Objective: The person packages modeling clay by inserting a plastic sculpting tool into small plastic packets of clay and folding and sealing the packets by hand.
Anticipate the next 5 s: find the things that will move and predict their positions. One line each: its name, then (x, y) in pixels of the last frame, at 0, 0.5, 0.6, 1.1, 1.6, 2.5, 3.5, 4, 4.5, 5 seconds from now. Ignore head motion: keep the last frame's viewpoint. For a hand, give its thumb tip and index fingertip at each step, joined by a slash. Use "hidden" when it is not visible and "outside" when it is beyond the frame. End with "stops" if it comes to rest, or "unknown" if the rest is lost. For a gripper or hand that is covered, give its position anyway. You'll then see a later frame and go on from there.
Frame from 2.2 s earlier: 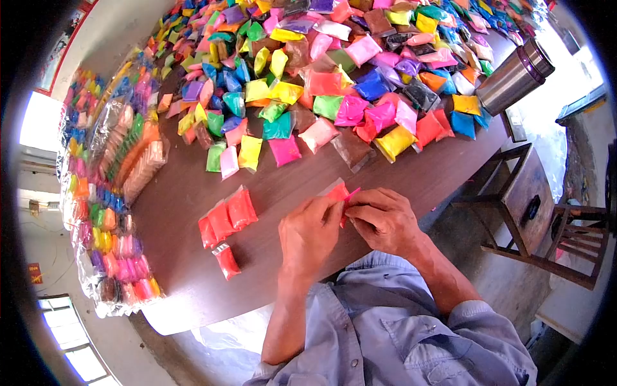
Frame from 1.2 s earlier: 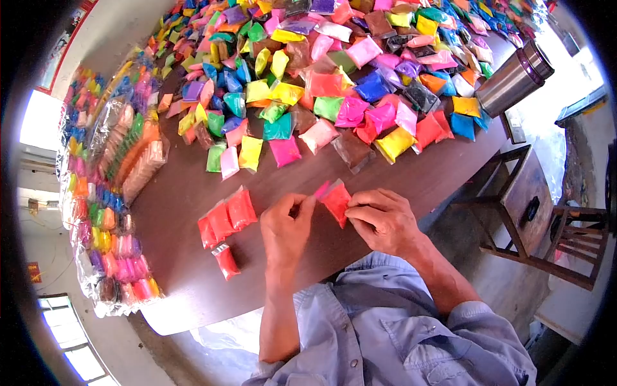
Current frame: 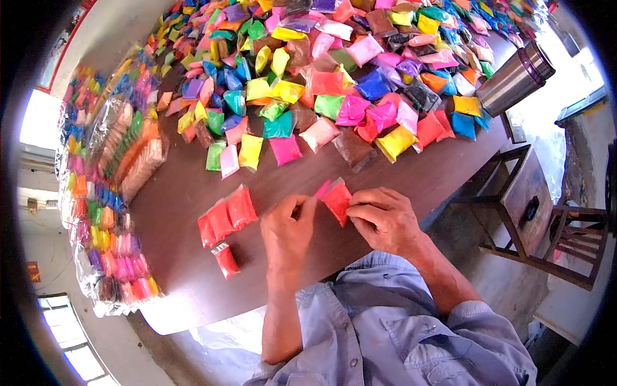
pink plastic sculpting tool: (322, 190) (331, 189) (326, 185) (331, 187) (339, 198) (316, 215) (321, 200) (317, 193) (309, 200) (317, 202)
left hand: (311, 200)/(305, 199) (322, 196)/(316, 199) (317, 192)/(311, 195) (321, 192)/(315, 195) (325, 205)/(320, 207) (309, 226)/(306, 226) (313, 211)/(308, 211) (307, 205)/(303, 207) (301, 211)/(296, 212) (307, 209)/(303, 211)
right hand: (358, 220)/(352, 213) (356, 220)/(351, 213) (358, 219)/(352, 212) (357, 218)/(352, 212) (357, 219)/(352, 212) (349, 220)/(350, 207) (346, 215)/(345, 208) stops

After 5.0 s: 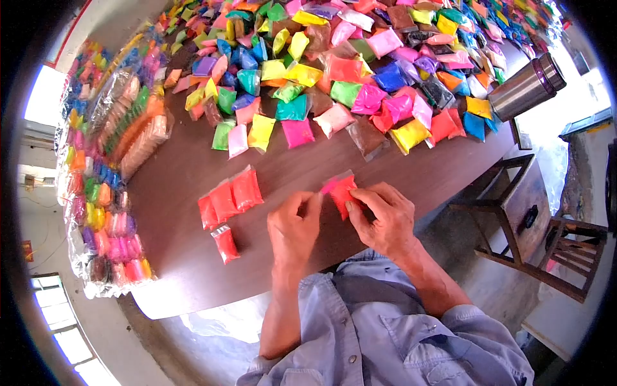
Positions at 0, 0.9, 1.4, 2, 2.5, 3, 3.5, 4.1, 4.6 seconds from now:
pink plastic sculpting tool: (328, 188) (331, 195) (328, 187) (329, 190) (327, 180) (334, 191) (336, 200) (339, 209) (318, 201)
left hand: (317, 195)/(311, 196) (322, 204)/(316, 206) (319, 198)/(315, 199) (319, 200)/(314, 202) (319, 191)/(313, 193) (324, 198)/(318, 198) (322, 210)/(317, 210) (327, 221)/(323, 221) (310, 213)/(305, 217)
right hand: (353, 202)/(356, 194) (353, 202)/(355, 191) (357, 202)/(357, 192) (358, 199)/(356, 187) (357, 199)/(356, 187) (358, 196)/(355, 186) (358, 194)/(356, 187) (354, 194)/(351, 181) (349, 191)/(348, 181)

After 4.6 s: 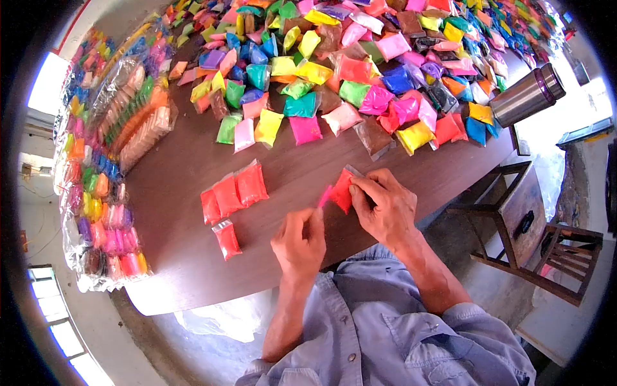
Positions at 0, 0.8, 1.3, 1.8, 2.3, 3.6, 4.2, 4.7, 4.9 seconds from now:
red clay packet: (343, 189) (341, 190) (340, 188) (339, 186) (338, 187) (329, 195) stops
pink plastic sculpting tool: (325, 198) (335, 203) (342, 208) (331, 202) (281, 217) (174, 236) stops
left hand: (316, 210)/(311, 213) (325, 214)/(320, 217) (332, 221)/(327, 223) (324, 213)/(319, 216) (275, 233)/(271, 238) (174, 246)/(179, 250) stops
right hand: (356, 188)/(355, 178) (356, 186)/(357, 179) (355, 185)/(356, 179) (353, 186)/(355, 180) (355, 188)/(356, 180) (328, 231)/(338, 186) (334, 228)/(334, 190) (332, 228)/(333, 191) (335, 229)/(335, 196)

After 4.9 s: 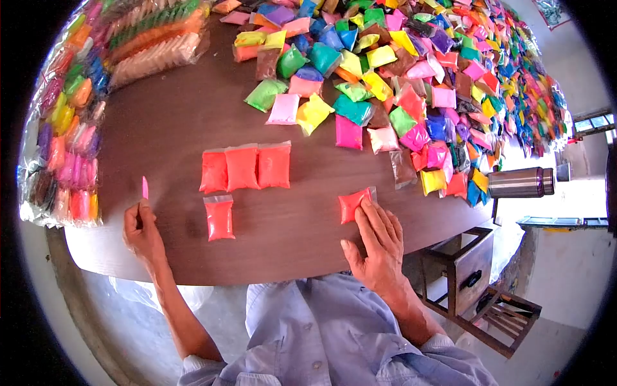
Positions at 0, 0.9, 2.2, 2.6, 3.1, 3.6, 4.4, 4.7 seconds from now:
right hand: (346, 241)/(360, 210) (345, 230)/(359, 199) (347, 233)/(360, 201) (344, 239)/(359, 206) (339, 239)/(354, 206) (340, 238)/(354, 205) (337, 240)/(353, 203) (337, 235)/(351, 199)

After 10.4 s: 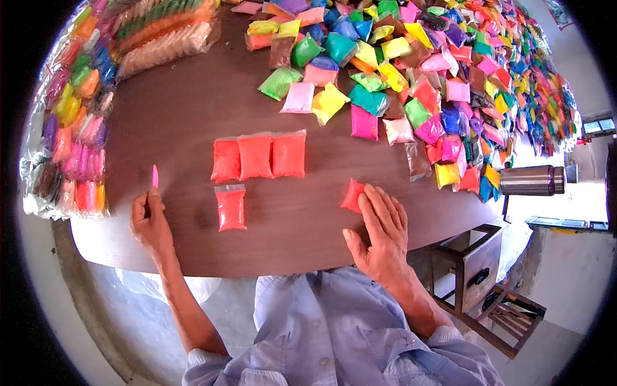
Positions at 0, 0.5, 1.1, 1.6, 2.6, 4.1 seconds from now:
right hand: (350, 231)/(364, 196) (350, 228)/(363, 196) (353, 224)/(362, 194) (356, 222)/(364, 194) (354, 226)/(364, 196) (372, 215)/(375, 197)

